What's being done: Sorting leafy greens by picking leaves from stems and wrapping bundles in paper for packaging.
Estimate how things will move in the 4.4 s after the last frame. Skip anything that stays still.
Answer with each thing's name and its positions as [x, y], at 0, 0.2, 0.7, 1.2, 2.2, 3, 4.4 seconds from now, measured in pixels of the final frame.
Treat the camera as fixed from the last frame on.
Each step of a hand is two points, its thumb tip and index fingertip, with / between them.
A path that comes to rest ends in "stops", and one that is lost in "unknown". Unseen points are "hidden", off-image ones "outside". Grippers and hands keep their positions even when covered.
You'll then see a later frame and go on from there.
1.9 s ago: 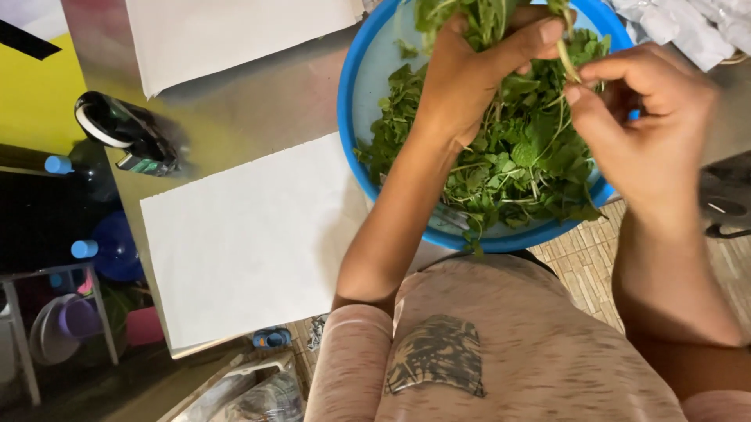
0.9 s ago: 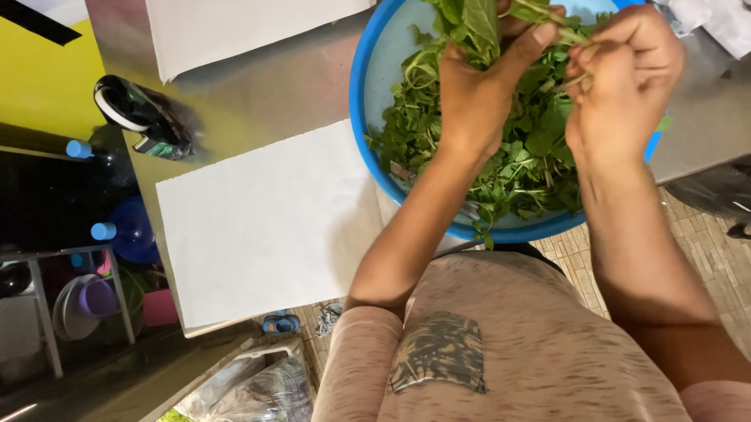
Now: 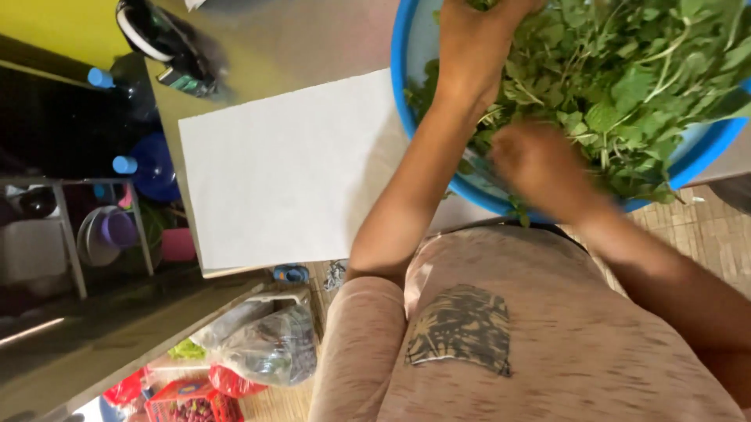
bunch of leafy greens: [487, 6] [472, 12] [459, 11] [476, 5] [484, 21] [479, 31] [497, 31]
clear and green utility knife: [481, 166] [488, 159] [507, 139] [613, 95] [597, 96] [601, 75] [576, 148]
left hand: outside [514, 12]/outside outside/[481, 5] outside/[507, 28] [547, 23]/[535, 25] [527, 55]/[524, 36] [529, 64]/[523, 45]
right hand: [503, 143]/[514, 151] [479, 169]/[473, 151] [500, 158]/[498, 135] [626, 65]/[585, 15] [605, 46]/[584, 40] [548, 71]/[555, 66] [582, 88]/[549, 71]

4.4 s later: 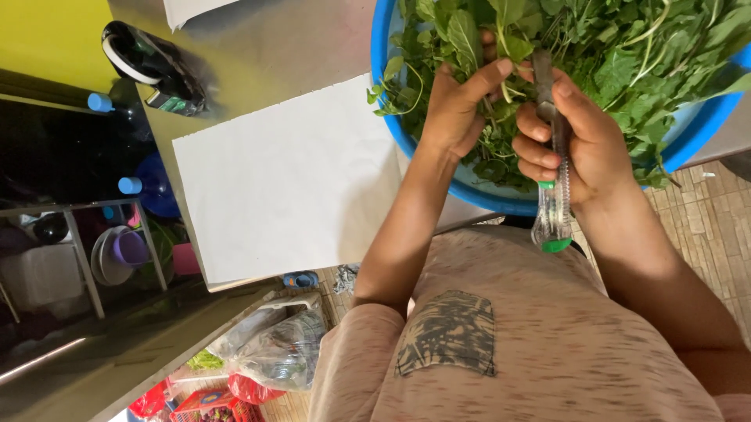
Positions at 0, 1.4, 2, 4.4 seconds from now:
bunch of leafy greens: [472, 35] [390, 41] [484, 46] [545, 43]
clear and green utility knife: [553, 152] [449, 157] [490, 176] [490, 176]
left hand: [507, 66]/[499, 47] [418, 60]/[403, 34] [494, 105]/[481, 77] [426, 65]/[424, 52]
right hand: [557, 89]/[524, 74] [459, 178]/[463, 153] [487, 60]/[479, 64] [557, 1]/[563, 8]

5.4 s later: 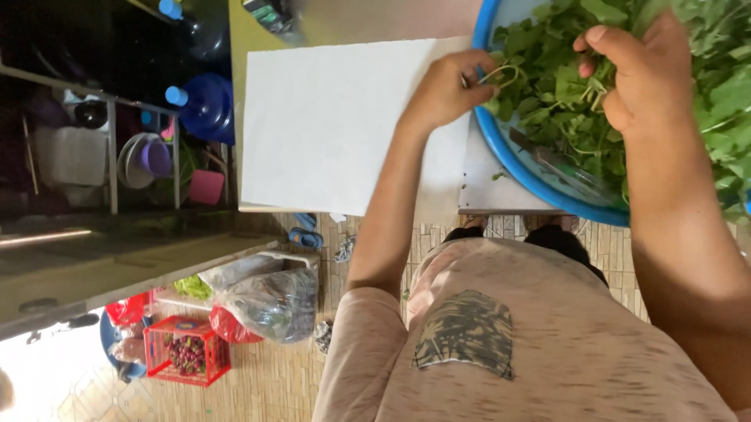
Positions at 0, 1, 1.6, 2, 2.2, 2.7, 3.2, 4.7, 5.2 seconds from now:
bunch of leafy greens: [628, 29] [489, 103] [336, 117] [325, 110] [325, 103] stops
clear and green utility knife: [563, 168] [563, 168] [563, 168] [563, 168] [563, 168] [548, 154] [551, 159] [543, 182] [526, 181]
small thin-stemmed green sprig: [502, 77] [487, 145] [487, 145] [487, 145] [487, 145] [476, 136] [497, 151] [507, 152] [512, 167]
left hand: [496, 85]/[498, 78] [510, 122]/[497, 99] [330, 108]/[328, 109] [315, 101]/[282, 114] [352, 116]/[333, 103] [481, 172]/[482, 170] [495, 145]/[496, 150] [523, 134]/[525, 138] [511, 143]/[516, 148]
right hand: [597, 32]/outside [501, 159]/[504, 120] [460, 156]/[453, 150] [492, 148]/[491, 148] [544, 135]/[539, 132] [553, 172]/[567, 154] [553, 171]/[572, 161] [539, 146]/[535, 140] [527, 143]/[525, 149]

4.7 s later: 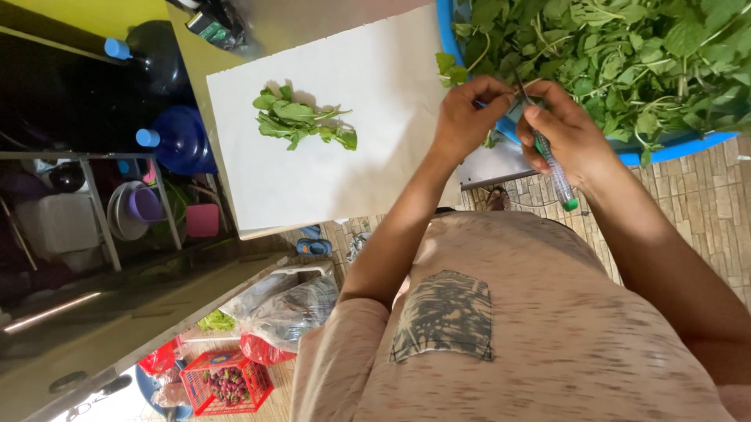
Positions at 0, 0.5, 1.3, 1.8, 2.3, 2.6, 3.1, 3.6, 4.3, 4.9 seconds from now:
clear and green utility knife: [544, 148] [509, 157] [522, 108] [533, 109] [576, 136] [576, 136] [576, 136] [576, 136] [576, 136] hidden
small thin-stemmed green sprig: [495, 120] [504, 133] [331, 102] hidden hidden hidden hidden hidden hidden hidden
branching leafy sprig: [458, 67] [458, 67] [458, 67] [468, 56] [477, 45] [468, 45] [442, 28] [425, 51] [451, 86] [523, 81]
small leafy shoot tip: hidden hidden hidden hidden hidden [470, 19] [381, 46] [312, 109] [330, 94] [330, 94]
left hand: [509, 99]/[511, 102] [498, 110]/[504, 115] [343, 106]/[339, 96] [484, 44]/[476, 44] [472, 22]/[463, 11] [472, 20]/[457, 18] [382, 51]/[379, 44] [313, 110]/[308, 112] [474, 118]/[496, 116] [507, 90]/[507, 80]
right hand: [529, 108]/[522, 102] [515, 107]/[515, 114] [537, 118]/[544, 95] [542, 113]/[543, 101] [479, 53]/[481, 64] [470, 45]/[472, 58] [465, 36]/[464, 53] [442, 48]/[443, 62] [492, 67]/[496, 99] [549, 47]/[524, 83]

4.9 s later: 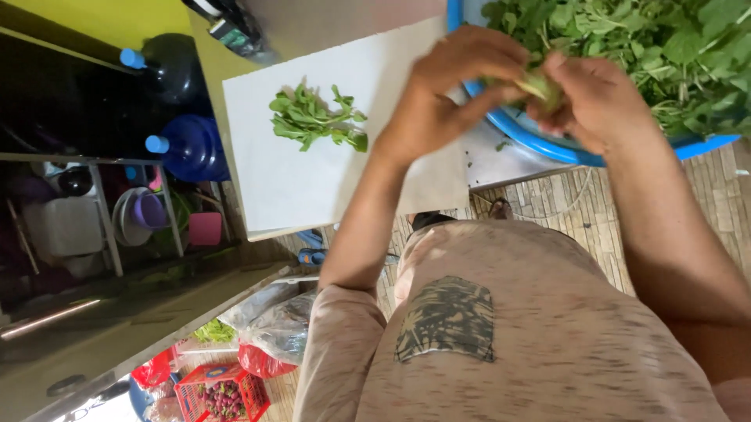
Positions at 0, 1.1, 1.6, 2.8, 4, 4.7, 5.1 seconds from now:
clear and green utility knife: hidden [578, 134] [563, 138] [524, 109] [558, 120] stops
branching leafy sprig: [534, 88] [502, 101] [519, 107] [327, 124] [327, 147] stops
slender green stem with small leaves: hidden hidden hidden hidden [565, 36] [591, 20] [579, 19]
left hand: [521, 95]/[521, 84] [505, 61]/[505, 63] [519, 66]/[520, 71] [353, 118]/[354, 118] [456, 88]/[454, 47] [567, 28]/[568, 29] [568, 17]/[574, 21]
right hand: [557, 59]/[532, 92] [561, 147]/[552, 99] [548, 94]/[535, 66] [532, 123]/[534, 95] [578, 34]/[581, 31] [610, 23]/[605, 13] [586, 34]/[577, 18]

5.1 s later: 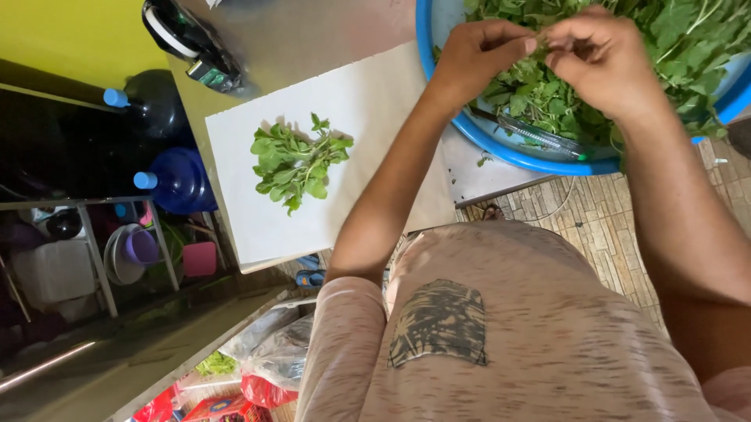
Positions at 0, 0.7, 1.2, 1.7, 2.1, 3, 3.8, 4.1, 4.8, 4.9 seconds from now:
slender green stem with small leaves: [540, 47] [552, 52] [548, 61] [505, 71] [352, 116] [329, 144] stops
long leafy stalk: hidden hidden hidden hidden hidden hidden hidden [582, 24] [527, 22] [540, 19]
left hand: [531, 44]/[538, 46] [546, 50]/[546, 49] [544, 56]/[544, 57] [502, 67]/[504, 72] [346, 122]/[357, 109] [336, 140]/[335, 130] [462, 102]/[459, 73] [552, 15]/outside outside outside
right hand: [551, 55]/[541, 41] [563, 47]/[555, 46] [554, 51]/[558, 50] [576, 40]/[581, 40] [532, 42]/[535, 41] [511, 73]/[523, 54] unknown

